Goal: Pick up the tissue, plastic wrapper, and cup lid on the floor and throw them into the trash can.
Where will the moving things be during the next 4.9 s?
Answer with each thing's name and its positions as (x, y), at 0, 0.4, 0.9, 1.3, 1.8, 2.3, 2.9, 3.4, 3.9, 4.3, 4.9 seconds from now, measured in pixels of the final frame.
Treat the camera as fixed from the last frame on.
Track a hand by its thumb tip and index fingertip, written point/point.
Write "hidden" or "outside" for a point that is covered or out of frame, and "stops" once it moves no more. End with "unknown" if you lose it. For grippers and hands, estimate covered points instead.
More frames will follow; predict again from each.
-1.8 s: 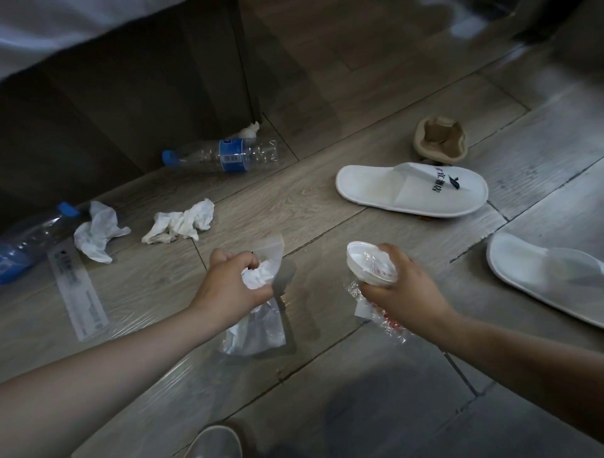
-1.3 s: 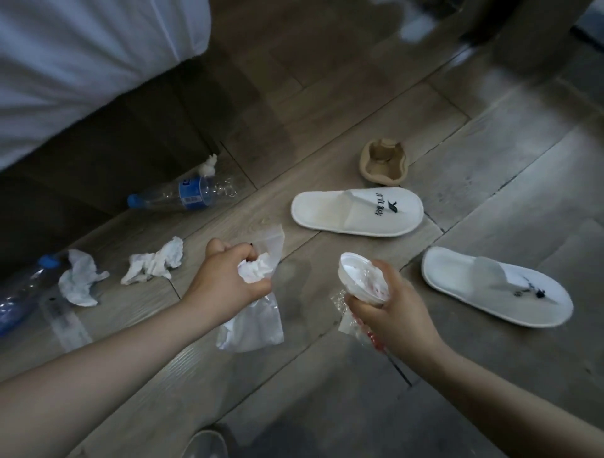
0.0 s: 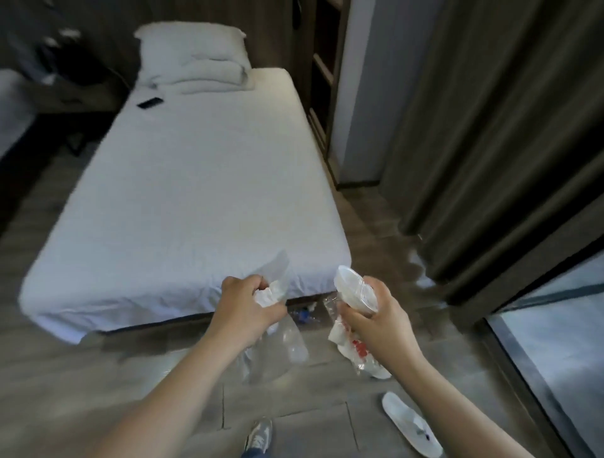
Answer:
clear plastic bag with white tissue: (273, 319) outside hidden hidden hidden hidden hidden hidden hidden hidden hidden
white cup lid with red-printed wrapper: (354, 297) (119, 291) outside hidden hidden hidden hidden hidden hidden hidden hidden
left hand: (284, 306)/(271, 299) (16, 379)/outside unknown
right hand: (339, 302)/(360, 276) (100, 308)/(115, 269) outside unknown

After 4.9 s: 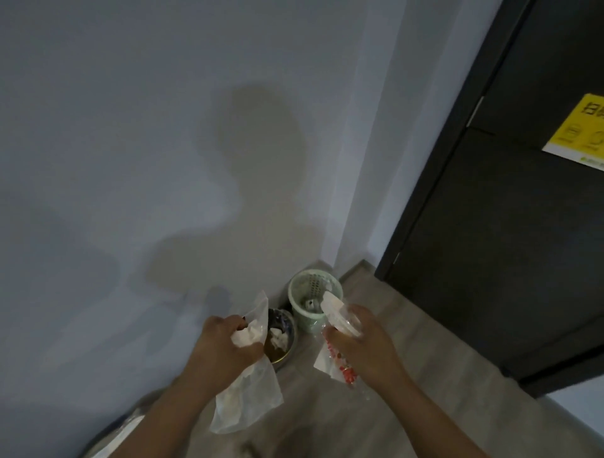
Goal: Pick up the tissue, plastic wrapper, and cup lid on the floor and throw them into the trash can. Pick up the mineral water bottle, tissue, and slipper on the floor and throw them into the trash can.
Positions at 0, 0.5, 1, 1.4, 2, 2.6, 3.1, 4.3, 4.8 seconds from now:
clear plastic bag with white tissue: (248, 366) (247, 291) (255, 313) (269, 326) (280, 330) (276, 328) (273, 334) (273, 334) hidden
white cup lid with red-printed wrapper: (340, 322) (307, 256) (310, 270) (314, 300) (310, 315) (299, 314) (280, 320) (270, 256) hidden
left hand: (262, 346)/(248, 342) (257, 274)/(246, 274) (262, 297)/(250, 293) (275, 314)/(267, 311) (272, 328)/(272, 321) (264, 324)/(259, 313) (254, 331)/(252, 328) (238, 260)/(232, 253) (121, 166)/(90, 147)
right hand: (325, 325)/(340, 304) (297, 254)/(309, 248) (303, 267)/(310, 265) (309, 294)/(315, 292) (304, 309)/(311, 306) (295, 309)/(300, 306) (275, 319)/(282, 316) (266, 238)/(258, 231) (166, 130)/(139, 115)

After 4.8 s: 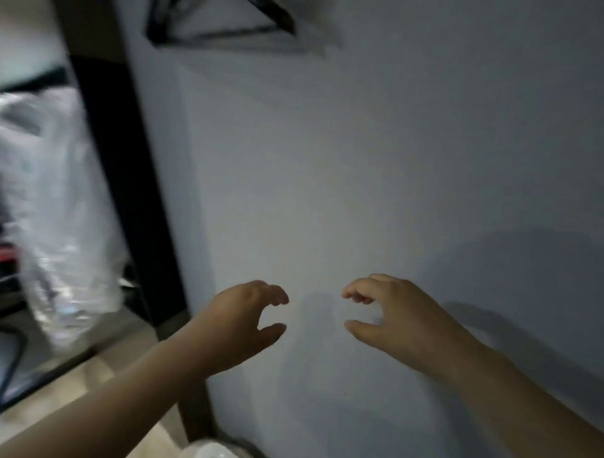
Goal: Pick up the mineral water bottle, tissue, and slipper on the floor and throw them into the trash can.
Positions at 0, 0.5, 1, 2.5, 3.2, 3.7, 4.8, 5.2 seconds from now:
left hand: (289, 323)/(293, 296) outside unknown
right hand: (342, 321)/(337, 295) outside unknown

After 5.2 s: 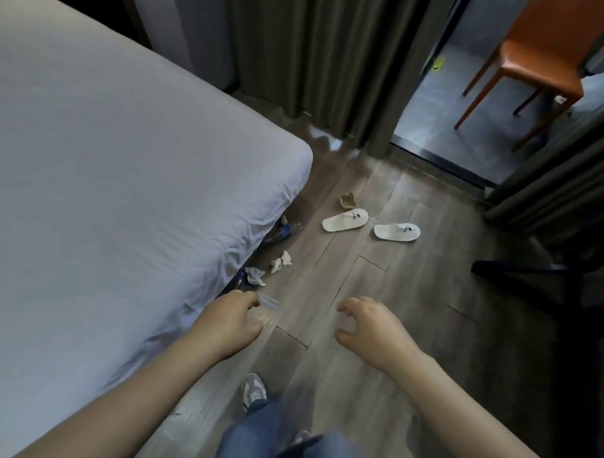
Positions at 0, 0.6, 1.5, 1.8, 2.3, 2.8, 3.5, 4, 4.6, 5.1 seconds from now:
clear water bottle with blue label: (237, 282) (237, 282) (237, 282) (237, 282) (238, 296) stops
crumpled white tissue: (280, 262) (280, 262) (280, 262) (280, 262) (278, 265) (268, 274) (262, 268) (262, 286) stops
crumpled white tissue: (255, 276) (255, 276) (255, 276) (255, 276) (255, 276) (255, 276) (250, 281) (259, 297) (258, 303) (257, 303)
long flat translucent wrapper: (267, 300) (267, 300) (267, 300) (267, 300) (267, 300) (267, 300) (267, 300) (267, 300) (267, 300) (251, 299)
left hand: (261, 319)/(261, 301) (265, 303)/(260, 293) (255, 296)/(250, 290) (247, 298)/(239, 287) (241, 306)/(230, 285) stops
right hand: (334, 326)/(335, 301) (299, 294)/(299, 282) (282, 279)/(280, 267) (285, 279)/(284, 264) (279, 273)/(282, 254) (269, 281)/(267, 265) (252, 282)/(257, 265) (259, 299)/(258, 282) (258, 312)/(257, 291) (259, 312)/(258, 293)

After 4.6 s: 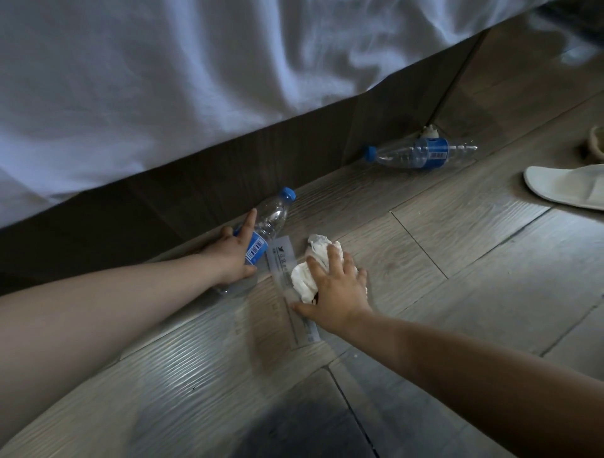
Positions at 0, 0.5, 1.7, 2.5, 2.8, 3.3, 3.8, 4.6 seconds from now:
clear water bottle with blue label: (260, 238) (258, 240) (259, 237) (316, 246) (343, 265) outside hidden hidden
crumpled white tissue: (322, 250) (320, 250) (313, 266) (395, 263) (436, 296) outside hidden hidden
crumpled white tissue: (304, 280) (301, 281) (315, 292) (385, 288) (420, 317) hidden hidden hidden
long flat translucent wrapper: (293, 293) (290, 262) (290, 262) (379, 251) (421, 271) outside hidden hidden
left hand: (257, 265)/(251, 205) (256, 266)/(250, 206) (257, 264)/(252, 204) (318, 275)/(298, 211) (346, 297)/(316, 236) outside/(453, 209) unknown
right hand: (294, 303)/(311, 251) (296, 305)/(312, 257) (307, 281)/(309, 265) (383, 261)/(383, 263) (426, 288)/(426, 295) outside unknown

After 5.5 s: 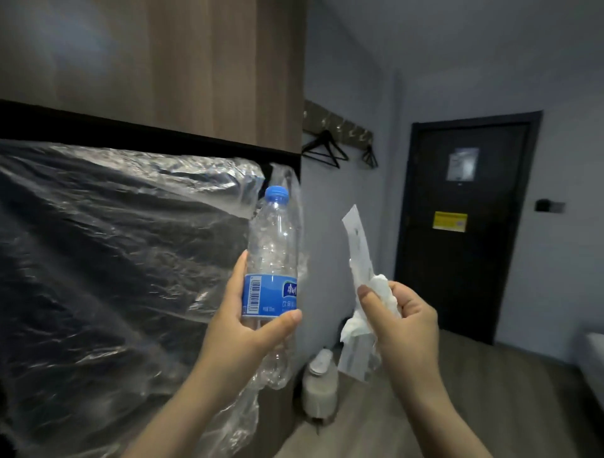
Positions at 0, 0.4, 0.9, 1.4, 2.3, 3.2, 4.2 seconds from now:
clear water bottle with blue label: (271, 288) (378, 271) (423, 247) (387, 232) (377, 238) (362, 254) (356, 303)
crumpled white tissue: (381, 296) (473, 283) (500, 252) (438, 238) (412, 241) (383, 255) (367, 312)
crumpled white tissue: (357, 327) (450, 306) (484, 266) (429, 248) (409, 246) hidden (364, 312)
long flat translucent wrapper: (361, 276) (455, 265) (487, 241) (431, 233) (408, 238) (379, 254) (370, 313)
left hand: (306, 319)/(252, 246) (399, 294)/(362, 242) (438, 259)/(410, 228) (397, 238)/(380, 220) (383, 242)/(372, 233) (367, 255)/(356, 252) (361, 304)/(351, 302)
right hand: (361, 287)/(358, 294) (453, 277)/(452, 280) (486, 247)/(485, 250) (431, 236)/(430, 238) (408, 241)/(408, 242) (381, 256)/(382, 257) (367, 311)/(369, 313)

